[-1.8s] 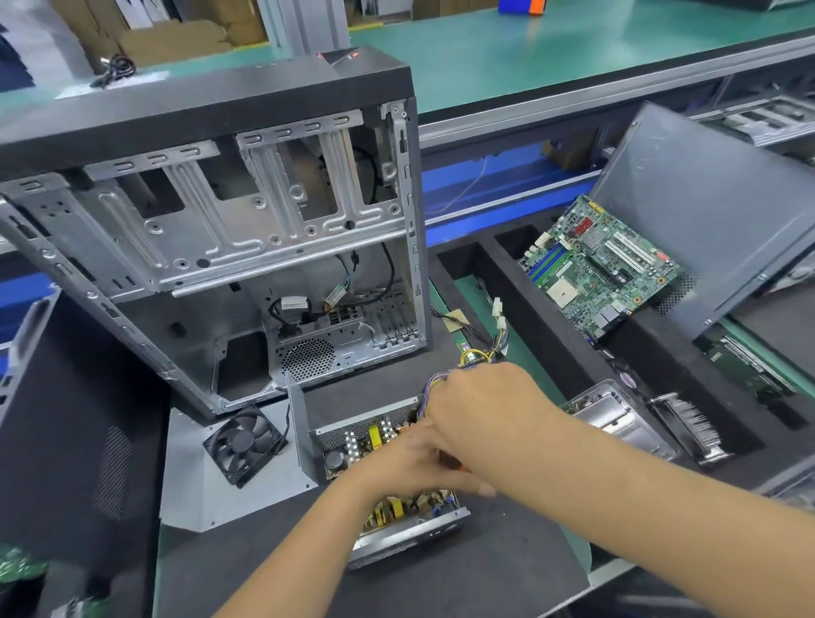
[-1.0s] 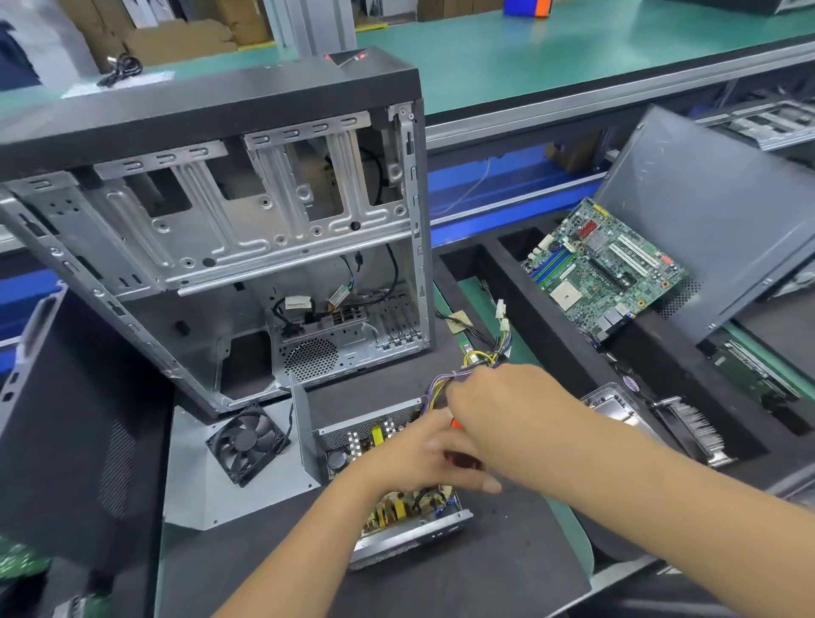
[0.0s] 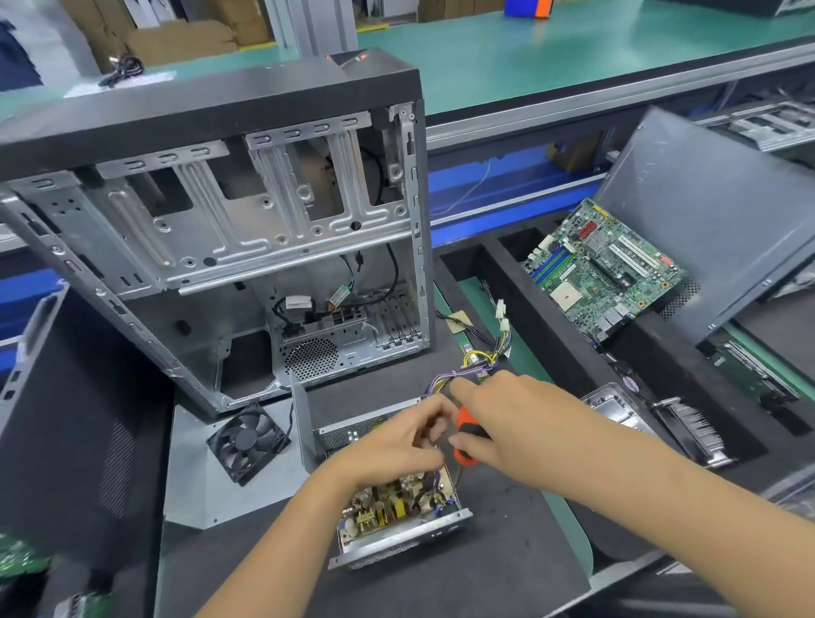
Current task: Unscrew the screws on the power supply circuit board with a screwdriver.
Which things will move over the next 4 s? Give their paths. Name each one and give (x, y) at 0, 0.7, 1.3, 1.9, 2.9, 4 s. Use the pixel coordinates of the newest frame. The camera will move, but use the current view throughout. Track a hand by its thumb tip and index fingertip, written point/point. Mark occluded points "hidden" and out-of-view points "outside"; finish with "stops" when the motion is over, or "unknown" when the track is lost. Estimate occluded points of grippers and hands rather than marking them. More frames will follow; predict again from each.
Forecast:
orange and black screwdriver: (466, 446) (475, 372) (500, 375) (502, 397) (504, 394) (488, 388)
power supply circuit board with wires: (396, 488) (394, 485) (391, 475) (401, 478) (404, 463) (395, 469)
left hand: (437, 459)/(458, 428) (448, 440)/(435, 449) (428, 363)/(440, 382) (447, 384)/(434, 393) (455, 358)/(454, 386) (385, 348)/(379, 354)
right hand: (444, 425)/(455, 399) (469, 334)/(502, 333) (488, 345)/(523, 342) (486, 375)/(515, 361) (488, 369)/(520, 358) (466, 361)/(504, 370)

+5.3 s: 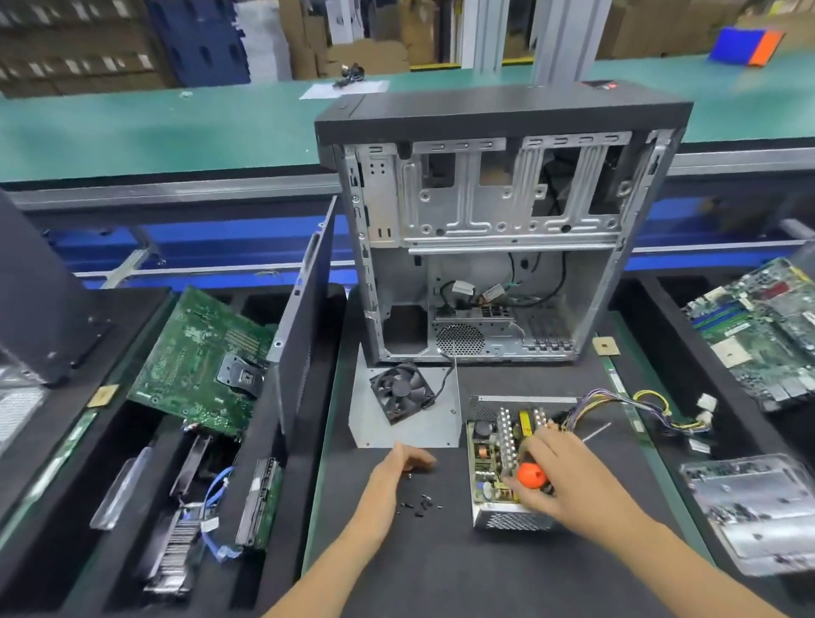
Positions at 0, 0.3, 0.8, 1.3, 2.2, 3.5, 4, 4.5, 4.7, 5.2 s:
orange and black screwdriver: (540, 479) (540, 480) (540, 481) (565, 430) (593, 495) (608, 407) (610, 399) (635, 391) (610, 398) (621, 433)
power supply circuit board with wires: (512, 456) (513, 456) (515, 456) (530, 460) (521, 461) (539, 466) (531, 450) (527, 416) (547, 425) (546, 429)
metal power supply casing base: (516, 471) (517, 471) (520, 472) (530, 474) (520, 478) (538, 477) (537, 473) (548, 472) (555, 468) (546, 478)
left hand: (400, 439)/(434, 467) (440, 479)/(453, 480) (415, 476)/(431, 474) (526, 430)/(497, 436) (498, 433)/(491, 440) (525, 429)/(518, 438) (505, 463)/(507, 446) (521, 408)/(516, 397) (529, 410)/(524, 413) (540, 393)/(525, 398)
right hand: (508, 482)/(534, 475) (505, 480)/(532, 474) (508, 483)/(537, 479) (550, 428)/(551, 417) (565, 526)/(591, 490) (575, 414)/(572, 403) (588, 403)/(570, 398) (596, 410)/(599, 398) (596, 412)/(573, 395) (594, 444)/(578, 431)

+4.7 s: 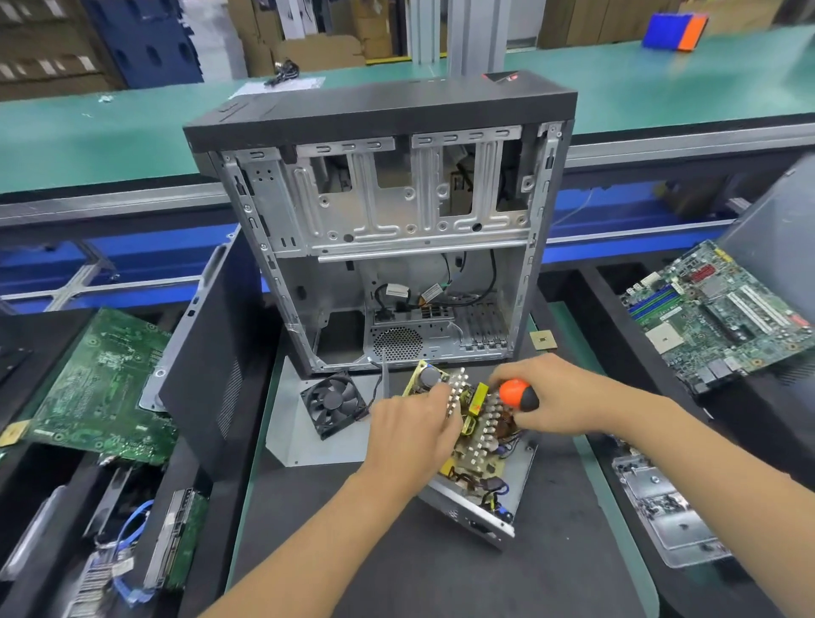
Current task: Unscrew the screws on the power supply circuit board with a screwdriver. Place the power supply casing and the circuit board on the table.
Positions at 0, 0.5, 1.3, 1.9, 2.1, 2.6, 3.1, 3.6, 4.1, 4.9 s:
orange and black screwdriver: (526, 399) (537, 434) (551, 459) (555, 452) (572, 446) (662, 420) (647, 400) (573, 378) (514, 469) (608, 502)
power supply circuit board with wires: (466, 431) (468, 435) (479, 428) (475, 396) (489, 386) (573, 347) (540, 349) (518, 430) (483, 505) (478, 559)
metal power supply casing base: (479, 474) (472, 484) (486, 478) (486, 464) (485, 456) (472, 424) (472, 427) (453, 413) (462, 406) (463, 409)
left hand: (447, 417)/(435, 423) (459, 399)/(443, 405) (474, 379)/(461, 388) (446, 472)/(453, 465) (433, 478)/(448, 470) (388, 422)/(404, 414) (413, 406)/(412, 410) (397, 382)/(411, 375) (408, 366)/(417, 363) (415, 379)/(420, 381)
right hand: (512, 415)/(491, 398) (513, 447)/(496, 435) (498, 412)/(507, 413) (502, 393)/(523, 405) (514, 381)/(535, 392) (598, 345)/(607, 350) (568, 340)/(597, 343) (540, 401)/(578, 394) (500, 474)/(512, 462) (531, 434)/(555, 450)

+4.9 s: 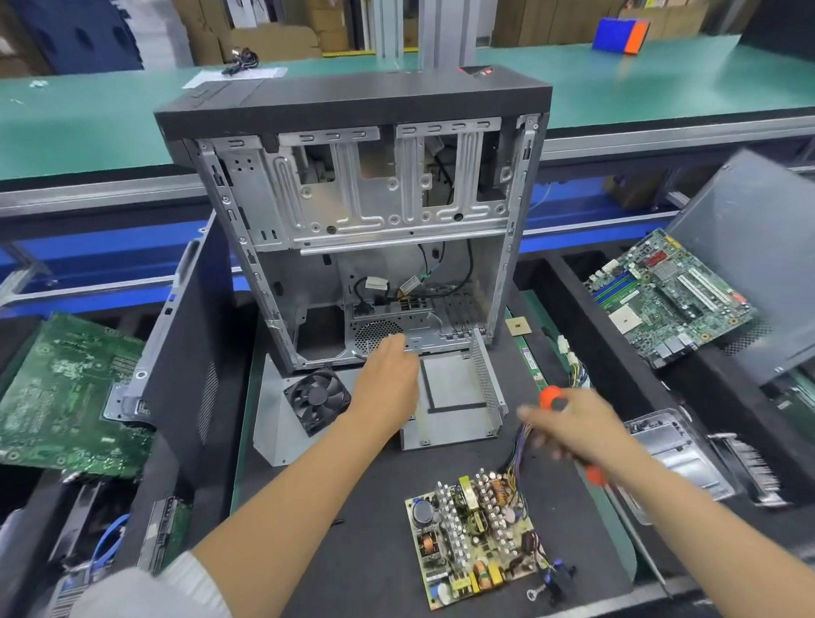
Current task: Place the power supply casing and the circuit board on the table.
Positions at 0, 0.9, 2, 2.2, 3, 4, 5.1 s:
orange and black screwdriver: (591, 469) (575, 411) (508, 357) (506, 374) (483, 472) (436, 396) outside
power supply circuit board with wires: (474, 535) (474, 535) (474, 535) (474, 535) (472, 540) (468, 516) (468, 516)
metal power supply casing base: (451, 395) (450, 393) (447, 395) (445, 394) (448, 395) (435, 408) (442, 411)
left hand: (403, 369)/(408, 370) (422, 385)/(418, 388) (408, 373)/(401, 364) (410, 386)/(401, 357) (418, 356)/(414, 358) (423, 355)/(428, 382) outside
right hand: (517, 413)/(541, 426) (553, 365)/(558, 370) (479, 357)/(499, 355) (486, 376)/(499, 368) (473, 479)/(474, 452) (441, 410)/(434, 388) outside

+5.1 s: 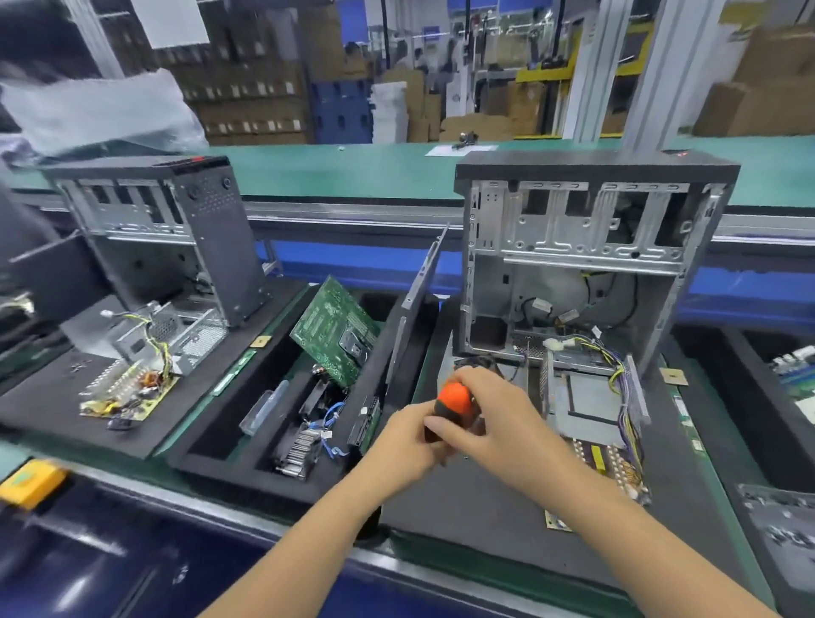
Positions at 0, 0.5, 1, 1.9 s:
orange and black screwdriver: (448, 413) (286, 438) (57, 405) outside
left hand: (447, 446)/(473, 441) (315, 468)/(319, 460) (80, 433)/(74, 433) outside
right hand: (426, 417)/(442, 399) (242, 434)/(279, 424) (16, 400)/(52, 390) outside

